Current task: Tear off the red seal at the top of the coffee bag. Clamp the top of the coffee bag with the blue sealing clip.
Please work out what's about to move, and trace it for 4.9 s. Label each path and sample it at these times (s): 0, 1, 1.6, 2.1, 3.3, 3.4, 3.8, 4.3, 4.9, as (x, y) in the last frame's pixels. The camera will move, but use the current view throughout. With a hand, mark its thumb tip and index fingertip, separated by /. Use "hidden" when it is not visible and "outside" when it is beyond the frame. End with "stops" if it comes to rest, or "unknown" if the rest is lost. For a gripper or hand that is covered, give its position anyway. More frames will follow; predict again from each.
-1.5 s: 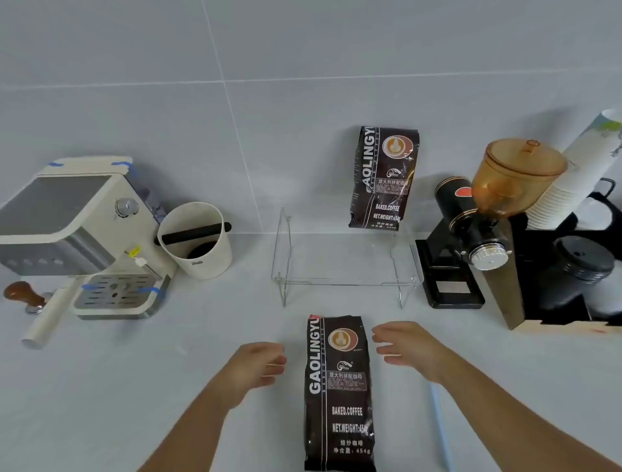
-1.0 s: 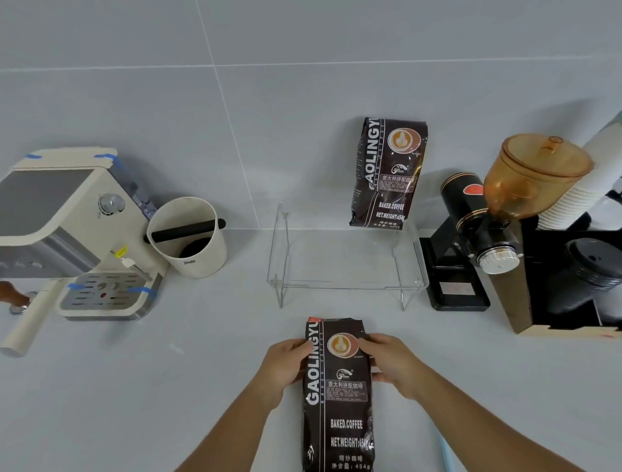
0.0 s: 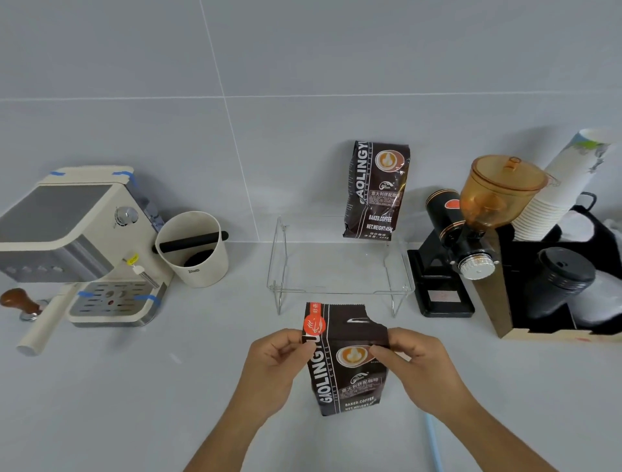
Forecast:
dark brown coffee bag: (347, 362) (341, 373) (335, 391) (334, 389) (337, 401) (338, 400) (338, 389) stops
light blue sealing clip: (431, 438) (431, 438) (431, 438) (431, 438) (431, 438) (431, 438) (431, 438) (430, 409) (413, 377)
left hand: (309, 347)/(319, 346) (307, 333)/(318, 339) (307, 345)/(309, 347) (305, 345)/(311, 345) (316, 364)/(328, 361) (312, 362)/(326, 360) (311, 353)/(321, 351) (308, 357)/(312, 345) (299, 364)/(304, 349)
right hand: (374, 350)/(364, 341) (367, 336)/(363, 324) (350, 349)/(346, 351) (348, 340)/(346, 345) (364, 366)/(348, 361) (367, 364)/(358, 361) (398, 348)/(389, 337) (475, 413)/(471, 414) (467, 388)/(464, 392)

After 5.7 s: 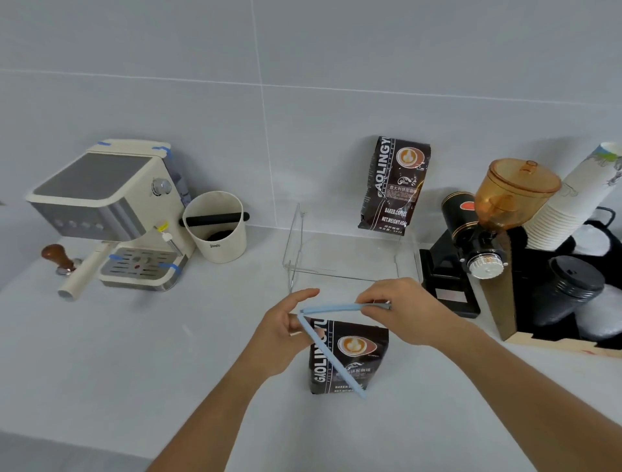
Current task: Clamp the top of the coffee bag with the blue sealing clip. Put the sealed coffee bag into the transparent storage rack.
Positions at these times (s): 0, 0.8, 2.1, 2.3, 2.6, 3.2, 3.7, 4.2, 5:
dark brown coffee bag: (347, 357) (339, 355) (343, 354) (343, 352) (346, 350) (342, 349) (342, 326) (350, 254) (337, 159)
light blue sealing clip: (323, 343) (328, 334) (349, 315) (350, 312) (355, 309) (344, 309) (349, 283) (359, 197) (340, 81)
left hand: (318, 334)/(322, 293) (308, 330)/(318, 307) (335, 322)/(335, 313) (334, 318)/(335, 314) (337, 318)/(341, 304) (319, 364)/(318, 339) (320, 335)/(318, 309) (324, 265)/(319, 239) (314, 168)/(315, 149)
right hand: (361, 304)/(353, 300) (350, 364)/(346, 295) (372, 328)/(369, 317) (379, 340)/(370, 305) (362, 359)/(356, 325) (363, 362)/(359, 334) (362, 344)/(360, 316) (369, 274)/(374, 247) (353, 172)/(357, 150)

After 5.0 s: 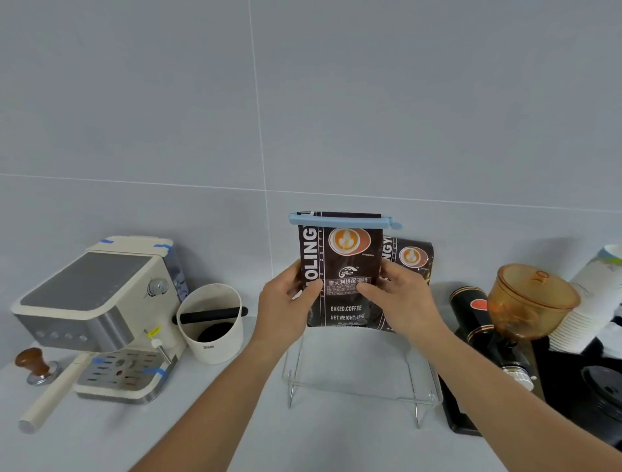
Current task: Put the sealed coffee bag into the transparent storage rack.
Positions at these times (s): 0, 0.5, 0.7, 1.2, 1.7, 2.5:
dark brown coffee bag: (341, 271) (335, 280) (333, 284) (332, 278) stops
light blue sealing clip: (344, 221) (341, 245) (338, 253) (336, 239) (336, 233) (334, 231)
left hand: (317, 281)/(319, 261) (312, 286)/(318, 267) (311, 292)/(317, 272) (314, 292)/(314, 267) (315, 290)/(313, 265) (310, 283)/(307, 279)
right hand: (358, 284)/(361, 260) (349, 295)/(348, 275) (347, 299)/(345, 280) (345, 288)/(348, 270) (348, 283)/(345, 268) (353, 275)/(342, 270)

